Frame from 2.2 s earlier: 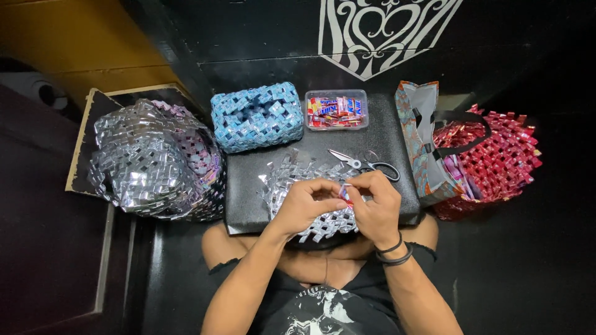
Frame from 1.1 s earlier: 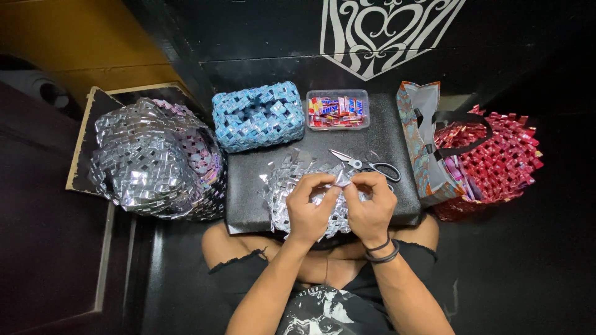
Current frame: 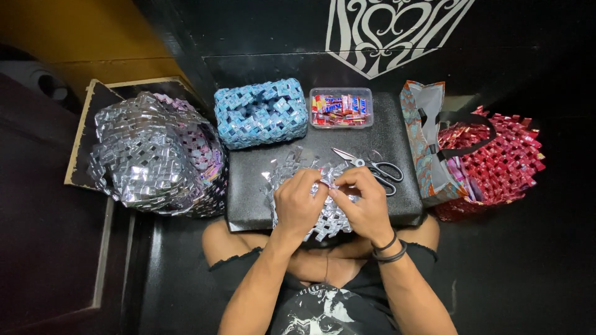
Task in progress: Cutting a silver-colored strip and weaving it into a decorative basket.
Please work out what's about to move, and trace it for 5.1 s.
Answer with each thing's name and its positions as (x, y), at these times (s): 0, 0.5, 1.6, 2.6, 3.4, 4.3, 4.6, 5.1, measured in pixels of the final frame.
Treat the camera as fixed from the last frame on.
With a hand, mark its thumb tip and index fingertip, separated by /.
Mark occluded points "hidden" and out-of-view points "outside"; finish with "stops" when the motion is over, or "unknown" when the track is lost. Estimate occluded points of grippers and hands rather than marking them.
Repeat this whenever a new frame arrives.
small silver foil wrapper strip: (327, 184) (329, 187) (334, 197) (337, 182) (333, 182) (333, 184) (332, 187) (330, 190)
left hand: (322, 178)/(322, 182) (310, 180)/(315, 185) (326, 192)/(325, 199) (328, 185)/(325, 179) (331, 187)/(330, 188) (339, 195)/(336, 189) (332, 195)/(331, 193) (333, 198)/(324, 203)
right hand: (330, 188)/(337, 184) (336, 186)/(342, 186) (339, 183)/(343, 189) (343, 186)/(348, 182) (338, 193)/(340, 195) (342, 190)/(341, 189) (342, 193)/(341, 196) (338, 195)/(335, 201)

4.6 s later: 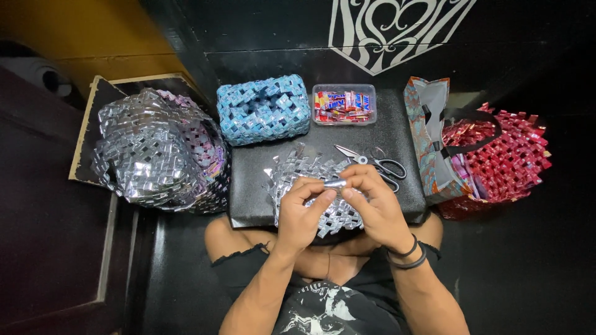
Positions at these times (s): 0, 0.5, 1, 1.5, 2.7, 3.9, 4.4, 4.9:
small silver foil wrapper strip: (334, 184) (332, 187) (333, 193) (333, 188) (335, 189) (340, 195) (340, 200) (345, 201)
left hand: (334, 193)/(333, 191) (335, 195)/(326, 200) (336, 203)/(326, 205) (336, 194)/(330, 198) (332, 194)/(327, 195) (342, 203)/(331, 203) (341, 213)/(332, 207) (345, 205)/(339, 218)
right hand: (344, 191)/(343, 194) (340, 193)/(337, 199) (337, 200)/(342, 199) (339, 196)/(340, 193) (343, 194)/(344, 194) (345, 200)/(344, 206) (340, 210)/(349, 207) (353, 205)/(352, 201)

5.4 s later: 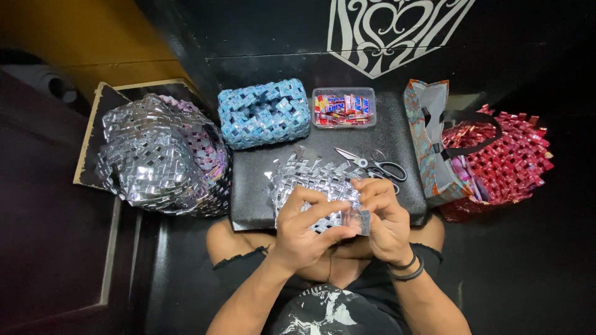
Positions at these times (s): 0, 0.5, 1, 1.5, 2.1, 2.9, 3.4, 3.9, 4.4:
small silver foil wrapper strip: (357, 221) (359, 219) (349, 223) (337, 189) stops
left hand: (355, 229)/(345, 203) (353, 222)/(349, 213) (342, 220)/(332, 222) (336, 195)/(328, 192) (335, 192)/(325, 187) (327, 185)/(325, 178) (329, 186)/(329, 181) (332, 187)/(332, 185) (324, 184)/(324, 184)
right hand: (367, 215)/(361, 215) (362, 214)/(356, 213) (354, 220)/(362, 222) (350, 190)/(346, 189) (350, 185)/(348, 177) (343, 185)/(341, 173) (337, 191)/(334, 181) (337, 188)/(337, 186) (352, 179)/(342, 180)

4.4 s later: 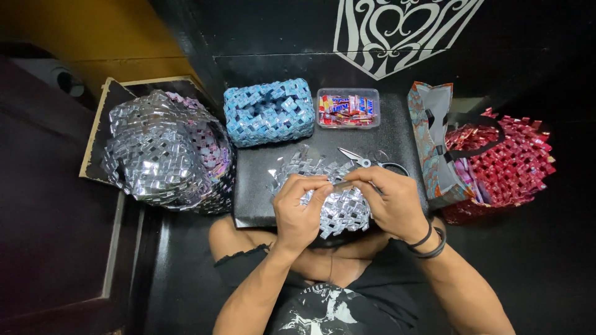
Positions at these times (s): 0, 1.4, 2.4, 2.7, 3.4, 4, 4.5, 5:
left hand: (329, 183)/(329, 183) (331, 185)/(327, 182) (337, 185)/(331, 177) (340, 189)/(336, 183) (335, 188)/(335, 184) (336, 194)/(339, 192) (338, 196)/(338, 195) (335, 190)/(334, 190)
right hand: (357, 179)/(348, 179) (352, 179)/(348, 179) (343, 181)/(349, 174) (344, 180)/(349, 175) (342, 187)/(344, 187) (344, 192)/(344, 193) (340, 193)/(345, 190) (345, 190)/(346, 188)

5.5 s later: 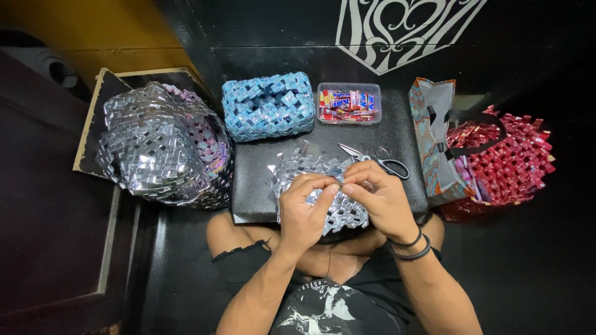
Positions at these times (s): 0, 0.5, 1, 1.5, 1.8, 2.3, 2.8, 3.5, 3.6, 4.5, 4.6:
small silver foil wrapper strip: (339, 182) (340, 177) (339, 177) (342, 183) (344, 190) (349, 196) stops
left hand: (337, 185)/(337, 184) (337, 185)/(337, 182) (335, 184)/(339, 186) (339, 189)/(341, 191) (342, 195)/(340, 201) (346, 202)/(342, 209) (346, 204)/(345, 206) (342, 202)/(337, 196) (343, 202)/(338, 197) (344, 205)/(338, 198) (345, 207)/(339, 201)
right hand: (343, 188)/(341, 184) (344, 189)/(345, 184) (342, 186)/(346, 180) (342, 189)/(342, 188) (343, 199)/(346, 196) (347, 205)/(351, 205) (347, 205)/(349, 203) (350, 198)/(349, 202) (350, 197)/(350, 202) (343, 203)/(348, 204) (343, 203)/(350, 200)

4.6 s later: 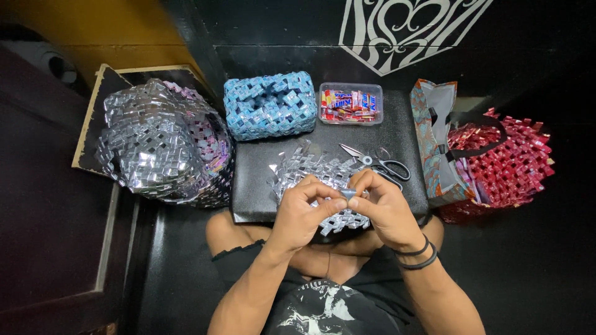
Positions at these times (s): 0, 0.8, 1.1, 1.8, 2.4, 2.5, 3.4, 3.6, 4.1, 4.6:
small silver foil wrapper strip: (347, 194) (342, 188) (337, 186) (339, 192) (342, 184) (341, 184) (341, 187) (343, 187) (346, 192) (347, 196)
left hand: (347, 206)/(342, 200) (346, 200)/(339, 195) (346, 202)/(336, 198) (339, 195)/(333, 197) (341, 194)/(336, 193) (341, 191)/(335, 190) (342, 197)/(339, 198) (342, 197)/(341, 200) (345, 203)/(343, 203) (351, 208)/(349, 202)
right hand: (345, 202)/(352, 199) (348, 195)/(358, 193) (347, 197)/(347, 194) (341, 200)/(341, 195) (347, 194)/(347, 192) (346, 194)/(345, 193) (347, 194)/(346, 193) (346, 196)/(346, 196) (349, 200)/(350, 197) (344, 206)/(356, 197)

